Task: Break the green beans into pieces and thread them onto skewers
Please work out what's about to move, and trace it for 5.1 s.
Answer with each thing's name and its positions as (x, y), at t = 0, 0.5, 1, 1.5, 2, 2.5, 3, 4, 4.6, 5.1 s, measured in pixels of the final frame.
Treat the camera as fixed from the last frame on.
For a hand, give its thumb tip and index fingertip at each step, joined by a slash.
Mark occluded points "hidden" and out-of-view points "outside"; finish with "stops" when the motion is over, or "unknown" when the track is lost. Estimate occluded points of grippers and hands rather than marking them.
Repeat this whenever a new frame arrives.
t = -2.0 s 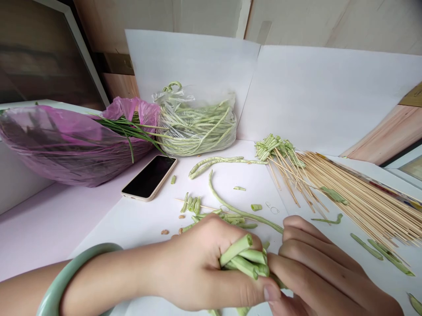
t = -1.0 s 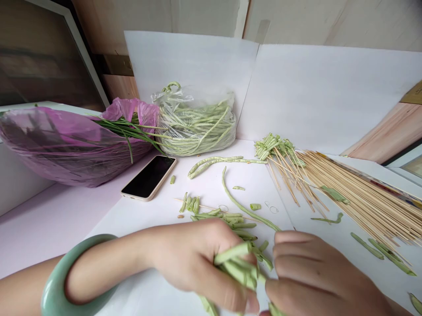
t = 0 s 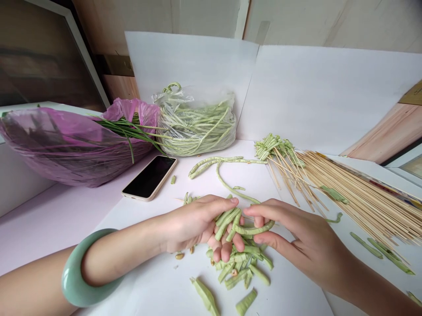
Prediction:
slender long green bean: (264, 211) (258, 209) (253, 207) (282, 220) (277, 228) (279, 225) (279, 222) (270, 229) (277, 235) (277, 267)
handful of green bean pieces: (226, 223) (232, 219) (233, 226) (241, 255) (233, 229) (225, 210) (232, 221) hidden hidden hidden
left hand: (239, 200)/(251, 231) (267, 254)/(249, 246) (273, 263)/(243, 256) (280, 313)/(231, 288) (266, 278)/(230, 264) (240, 221)/(225, 226) (238, 232)/(227, 222) (258, 246)/(241, 228) (260, 262)/(234, 266) (281, 294)/(235, 293)
right hand: (258, 227)/(244, 215) (250, 236)/(254, 232) (251, 233)/(256, 250) (265, 267)/(266, 304) (272, 260)/(281, 270) (267, 231)/(261, 225) (264, 228)/(256, 220) (258, 226)/(249, 221) (252, 244)/(263, 270) (268, 261)/(275, 280)

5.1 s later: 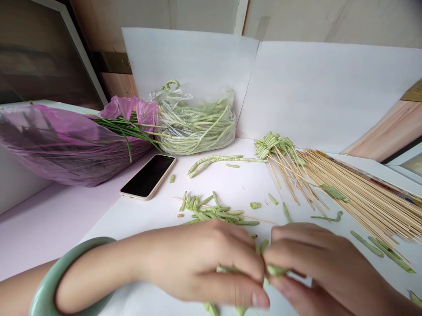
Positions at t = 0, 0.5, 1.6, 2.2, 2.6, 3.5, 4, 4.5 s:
slender long green bean: (277, 269) (272, 232) (274, 267) (286, 300) (293, 298) (271, 268) (276, 252) (281, 235)
small bundle of green bean pieces: hidden (230, 220) (238, 268) (235, 310) (254, 302) (235, 259) (234, 237) (233, 220)
left hand: (282, 297)/(233, 296) (248, 193)/(240, 238) (257, 294)/(231, 301) outside outside/(234, 304) (275, 296)/(236, 295) unknown
right hand: (268, 262)/(275, 281) (267, 233)/(239, 213) (254, 272)/(280, 310) unknown

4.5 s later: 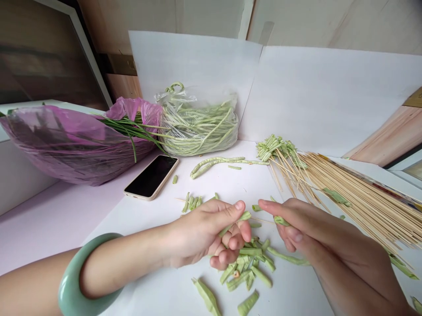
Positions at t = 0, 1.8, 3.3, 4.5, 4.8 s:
slender long green bean: (285, 237) hidden (276, 232) (276, 223) (276, 221)
small bundle of green bean pieces: (237, 221) (245, 303) (237, 225) (237, 315) (229, 222)
right hand: (288, 231)/(264, 204) (278, 293)/outside (260, 229)/(266, 237) (340, 294)/outside (271, 217)/(263, 233)

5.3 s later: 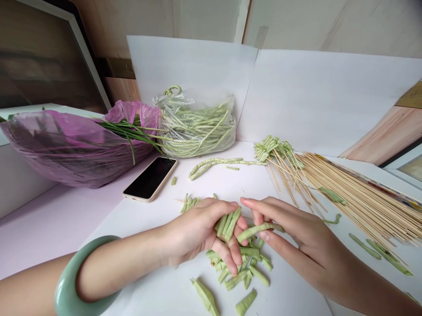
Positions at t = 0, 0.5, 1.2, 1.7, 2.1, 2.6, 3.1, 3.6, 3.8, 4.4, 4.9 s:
slender long green bean: (260, 228) (262, 230) (256, 231) (269, 227) (276, 225) hidden hidden hidden hidden hidden hidden
bumpy pale long green bean: (214, 162) (214, 162) (214, 162) (214, 162) (214, 162) (214, 162) (214, 162) (214, 162) (215, 163) (219, 170) (226, 208)
small bundle of green bean pieces: (228, 224) (236, 230) (235, 224) (247, 249) (231, 226) (232, 231) (227, 228) stops
left hand: (235, 204)/(247, 232) (276, 247)/(243, 257) (272, 233)/(246, 252) (260, 252)/(248, 268) (230, 229)/(235, 235) (232, 237)/(237, 232) (227, 201)/(225, 194) (190, 185)/(198, 176) (192, 186)/(197, 177) (205, 181)/(209, 179) (222, 203)/(232, 212)
right hand: (265, 226)/(240, 211) (257, 230)/(257, 231) (258, 225)/(273, 261) (274, 195)/(288, 232) (254, 220)/(261, 235) (254, 236)/(259, 242) (251, 230)/(258, 237) (251, 228)/(261, 238) (250, 229)/(261, 238) (251, 223)/(257, 228) (271, 179)/(265, 181)

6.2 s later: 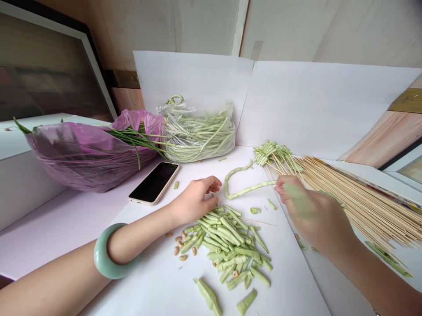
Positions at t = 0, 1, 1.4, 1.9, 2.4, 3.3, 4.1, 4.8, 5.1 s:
bumpy pale long green bean: (254, 188) (261, 197) (256, 202) (266, 206) (269, 209) (254, 200) (250, 201) (255, 214) (257, 215)
left hand: (215, 200)/(222, 191) (237, 210)/(235, 220) (240, 218)/(242, 227) (253, 252)/(232, 264) (251, 300)/(219, 278) (237, 236)/(239, 220) (245, 227)/(235, 235) outside/(230, 304) (267, 312)/(230, 299)
right hand: (286, 190)/(282, 193) (268, 198)/(266, 197) (250, 217)/(245, 218) (249, 240)/(260, 265) unknown

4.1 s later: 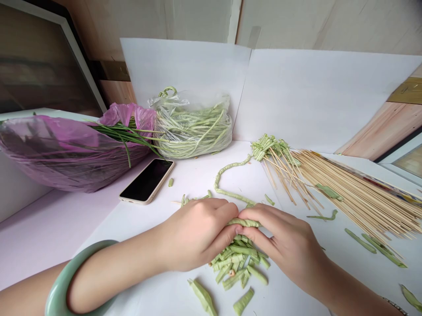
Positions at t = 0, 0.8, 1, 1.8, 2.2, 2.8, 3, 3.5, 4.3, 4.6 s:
bumpy pale long green bean: (247, 200) (250, 213) (252, 213) (245, 211) (243, 211) (242, 203) (239, 201) (219, 190) (237, 200) (238, 196)
left hand: (242, 227)/(231, 235) outside/(224, 313) outside/(224, 308) (287, 297)/outside outside/(222, 306) (242, 232)/(227, 220) (243, 241)/(227, 218) (261, 287)/(257, 253) (242, 227)/(243, 223) (251, 240)/(234, 246)
right hand: (245, 221)/(241, 228) (237, 298)/outside (241, 293)/outside (244, 295)/outside (256, 292)/(279, 315) (243, 229)/(248, 232) (239, 233)/(243, 220) (236, 282)/(256, 234) (246, 220)/(246, 236) (252, 224)/(255, 248)

